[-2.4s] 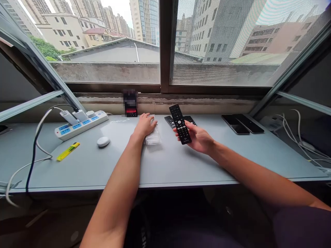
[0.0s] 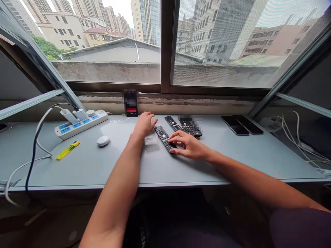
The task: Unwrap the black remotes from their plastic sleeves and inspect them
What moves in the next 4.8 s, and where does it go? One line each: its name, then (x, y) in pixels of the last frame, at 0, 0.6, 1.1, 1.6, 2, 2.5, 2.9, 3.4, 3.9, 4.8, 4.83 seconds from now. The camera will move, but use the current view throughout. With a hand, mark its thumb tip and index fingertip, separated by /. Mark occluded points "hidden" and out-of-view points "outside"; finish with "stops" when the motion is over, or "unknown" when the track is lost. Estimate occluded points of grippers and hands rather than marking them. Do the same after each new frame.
black remote control: (165, 139) (166, 138) (166, 136) (167, 132) (171, 128) stops
clear plastic sleeve: (152, 135) (152, 135) (152, 135) (152, 135) (152, 135) (152, 135) (154, 131) (155, 122) (161, 119) (165, 120) (165, 120)
left hand: (156, 119)/(155, 116) (169, 131)/(166, 130) (164, 125)/(165, 125) (164, 125)/(166, 127) (165, 125)/(169, 124) (165, 124)/(169, 122) (155, 120)/(152, 120) (153, 115)/(152, 118) (156, 112)/(155, 116) stops
right hand: (171, 152)/(166, 144) (174, 141)/(171, 134) (176, 139)/(174, 134) (171, 150)/(165, 142) (174, 145)/(166, 140) (175, 142)/(169, 135) (174, 142)/(170, 134) (174, 142)/(168, 129) (175, 142)/(166, 132) (174, 140)/(168, 130) (174, 141)/(168, 130)

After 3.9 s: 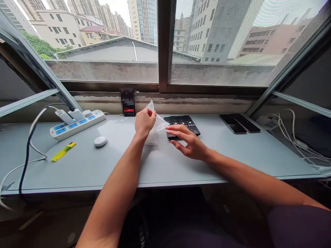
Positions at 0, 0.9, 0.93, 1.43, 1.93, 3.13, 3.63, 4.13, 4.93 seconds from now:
black remote control: (192, 125) (192, 125) (192, 125) (192, 125) (192, 125) (192, 125) (192, 125) (191, 124) (194, 115)
clear plastic sleeve: (158, 119) (161, 119) (161, 119) (162, 119) (159, 119) (155, 119) (155, 114) (145, 110) (142, 110)
right hand: (173, 142)/(164, 132) (172, 140)/(166, 130) (172, 140)/(166, 129) (172, 140)/(167, 126) (172, 138)/(167, 125) (172, 141)/(167, 126) (177, 132)/(173, 117) (187, 120)/(187, 117) (190, 117)/(192, 113)

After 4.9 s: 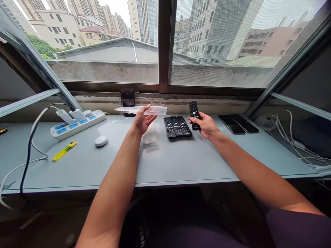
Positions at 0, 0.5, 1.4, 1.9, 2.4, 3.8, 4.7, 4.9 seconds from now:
black remote control: (194, 115) (195, 113) (192, 117) (192, 111) (187, 118) (187, 115) (185, 121) (186, 118)
right hand: (190, 118)/(192, 113) (199, 110)/(194, 112) (191, 115)/(190, 115) (194, 110)/(193, 110) (184, 124)/(188, 115) (190, 115)/(186, 112) (182, 124)/(182, 116) (187, 119)/(185, 118)

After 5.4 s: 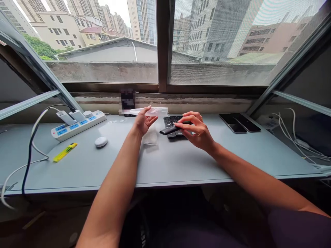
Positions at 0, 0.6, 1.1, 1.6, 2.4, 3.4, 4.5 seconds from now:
black remote control: (175, 128) (182, 121) (182, 126) (177, 117) (148, 109) (158, 110) hidden
clear plastic sleeve: (145, 112) (146, 110) (149, 110) (147, 109) (151, 111) (161, 112) hidden
left hand: (151, 107)/(149, 108) (152, 106)/(150, 107) (162, 111)/(161, 108) (166, 114)/(163, 107) (172, 123)/(171, 112) (165, 115)/(166, 106) unknown
right hand: (181, 128)/(175, 126) (183, 119)/(184, 119) (183, 123)/(177, 123) (188, 119)/(186, 117) (182, 124)/(176, 120) (188, 111)/(187, 114) (178, 136)/(184, 144)

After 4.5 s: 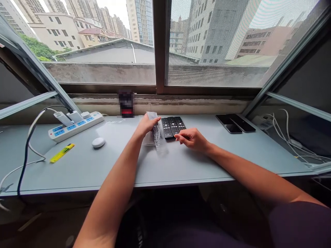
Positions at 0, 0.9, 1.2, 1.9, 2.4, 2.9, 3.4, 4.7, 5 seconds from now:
clear plastic sleeve: (148, 139) (148, 133) (148, 126) (152, 113) (161, 110) (157, 113) (156, 113) (159, 116) (158, 113)
right hand: (175, 137)/(181, 144) (177, 132)/(179, 137) (177, 132)/(179, 137) (176, 136)/(174, 118) (176, 135)/(173, 119) (179, 130)/(176, 119) (178, 131)/(173, 123) (178, 133)/(173, 117) (182, 124)/(176, 119)

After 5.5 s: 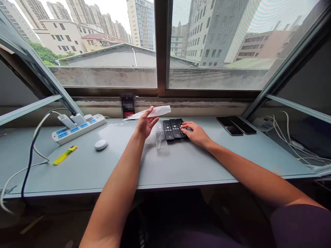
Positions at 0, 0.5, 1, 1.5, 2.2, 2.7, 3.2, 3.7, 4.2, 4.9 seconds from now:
black remote control: (183, 127) (187, 124) (190, 122) (191, 122) (185, 122) (186, 122) (190, 118) (182, 123) (187, 120) (185, 126)
right hand: (182, 130)/(181, 130) (186, 128)/(187, 119) (187, 124)/(188, 121) (192, 118)/(186, 119) (187, 122)/(184, 119) (189, 120)/(184, 119) (189, 121)/(192, 115) (180, 132)/(183, 122) (186, 123)/(188, 121) (184, 123)/(181, 120)

